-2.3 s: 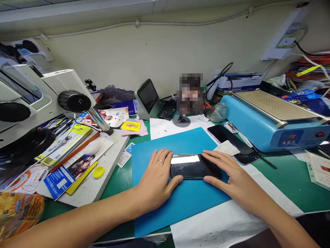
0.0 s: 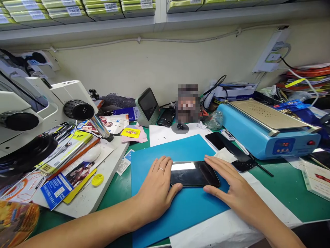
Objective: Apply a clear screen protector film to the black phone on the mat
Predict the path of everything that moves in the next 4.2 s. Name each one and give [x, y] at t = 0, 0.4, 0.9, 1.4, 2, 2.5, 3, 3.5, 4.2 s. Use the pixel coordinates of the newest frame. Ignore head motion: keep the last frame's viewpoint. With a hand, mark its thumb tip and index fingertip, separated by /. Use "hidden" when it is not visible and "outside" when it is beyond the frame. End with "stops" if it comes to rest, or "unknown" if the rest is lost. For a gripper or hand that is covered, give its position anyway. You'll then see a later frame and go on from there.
white cleaning cloth: [225, 156] [216, 161] [209, 173] [213, 169] [209, 176] [193, 173] [202, 177] [207, 171] [217, 180]
left hand: [180, 182]/[176, 162] [180, 183]/[175, 162] [182, 187]/[176, 166] stops
right hand: [206, 180]/[204, 159] [217, 155]/[215, 159] [212, 168]/[209, 174] [203, 181]/[197, 178] [211, 188]/[202, 176] [192, 189]/[179, 176] [208, 194]/[191, 177] [214, 192]/[197, 172] [223, 200]/[201, 180]

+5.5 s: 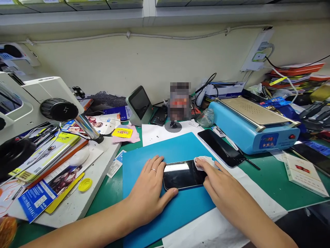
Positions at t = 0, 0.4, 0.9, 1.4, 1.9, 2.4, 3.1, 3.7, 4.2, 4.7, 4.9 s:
white cleaning cloth: [205, 163] [196, 160] [189, 164] [192, 167] [187, 161] [179, 168] [176, 180] [190, 180] [203, 162] [182, 164] [177, 164]
right hand: [211, 175]/[196, 163] [203, 174]/[187, 161] [185, 182]/[180, 166] [180, 193]/[182, 170] [174, 185]/[176, 164] [167, 207]/[169, 174] [162, 228]/[165, 187] [186, 223]/[180, 190] [197, 183]/[193, 162] [165, 195]/[170, 168] [159, 198]/[163, 170]

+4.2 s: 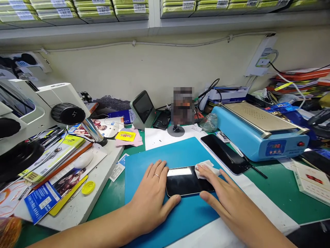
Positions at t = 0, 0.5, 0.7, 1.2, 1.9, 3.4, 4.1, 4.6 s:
white cleaning cloth: [206, 169] [185, 170] [180, 170] [204, 182] [210, 207] [182, 198] [225, 178] [203, 175]
left hand: [178, 195]/[171, 170] [176, 194]/[170, 169] [176, 194]/[170, 169] [179, 196]/[171, 170] [180, 197]/[173, 170] [170, 195]/[178, 202] [176, 195]/[177, 176] [175, 193]/[178, 172]
right hand: [200, 191]/[196, 168] [167, 201]/[173, 174] [161, 205]/[166, 175] [203, 198]/[193, 189] [201, 188]/[205, 193] [186, 191]/[182, 194] [219, 184]/[218, 180] [193, 203]/[194, 182]

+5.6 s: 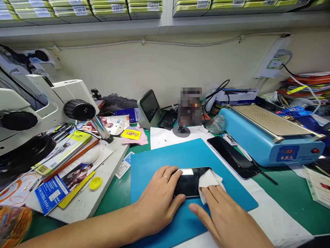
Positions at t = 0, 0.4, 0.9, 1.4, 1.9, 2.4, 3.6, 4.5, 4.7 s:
white cleaning cloth: [209, 182] [211, 177] [217, 179] [210, 180] [185, 178] [207, 173] [214, 191] [201, 182] [217, 188]
left hand: [183, 194]/[186, 174] [182, 194]/[185, 174] [183, 194]/[186, 174] [182, 194]/[186, 174] [175, 193]/[185, 169] [182, 194]/[185, 169] stops
right hand: [192, 199]/[196, 187] [197, 196]/[201, 187] [204, 197]/[204, 192] [191, 197]/[200, 193] [165, 216]/[166, 181] [201, 201]/[199, 177] [219, 204]/[209, 198] [216, 196]/[196, 176] [230, 198]/[213, 184]

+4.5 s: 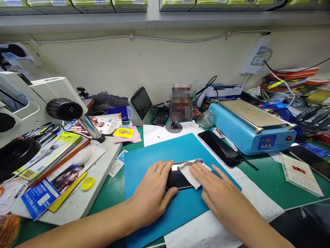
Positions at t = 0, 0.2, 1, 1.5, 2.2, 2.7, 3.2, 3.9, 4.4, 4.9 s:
white cleaning cloth: [192, 172] [205, 177] [231, 177] [231, 177] [231, 177] [231, 177] [231, 177] hidden hidden [222, 173]
clear screen protector: hidden hidden [185, 173] [192, 171] [192, 171] [193, 170] [193, 171] [184, 171] [179, 148] [178, 149]
left hand: [174, 185]/[177, 163] [174, 185]/[177, 163] [175, 186]/[177, 162] [176, 184]/[173, 158] [173, 185]/[172, 157] [173, 185]/[172, 156] [173, 186]/[172, 153] [174, 180]/[171, 157] [175, 186]/[168, 152] [175, 190]/[174, 162]
right hand: [205, 184]/[187, 168] [217, 185]/[202, 174] [180, 178]/[175, 170] [168, 169]/[164, 172] [165, 171]/[165, 175] [166, 169]/[164, 171] [166, 169]/[164, 167] [192, 175]/[186, 173] [192, 150]/[184, 138] [221, 180]/[215, 175]

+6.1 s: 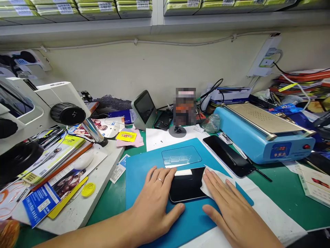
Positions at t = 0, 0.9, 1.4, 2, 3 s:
white cleaning cloth: [216, 181] [187, 176] [198, 191] [192, 173] [187, 176]
left hand: [180, 202]/[179, 170] [180, 203]/[175, 163] [180, 208]/[178, 166] [181, 203]/[177, 166] [180, 206]/[179, 169]
right hand: [201, 206]/[203, 174] [161, 222]/[166, 173] [183, 245]/[183, 187] [172, 207]/[176, 169] [167, 214]/[167, 173]

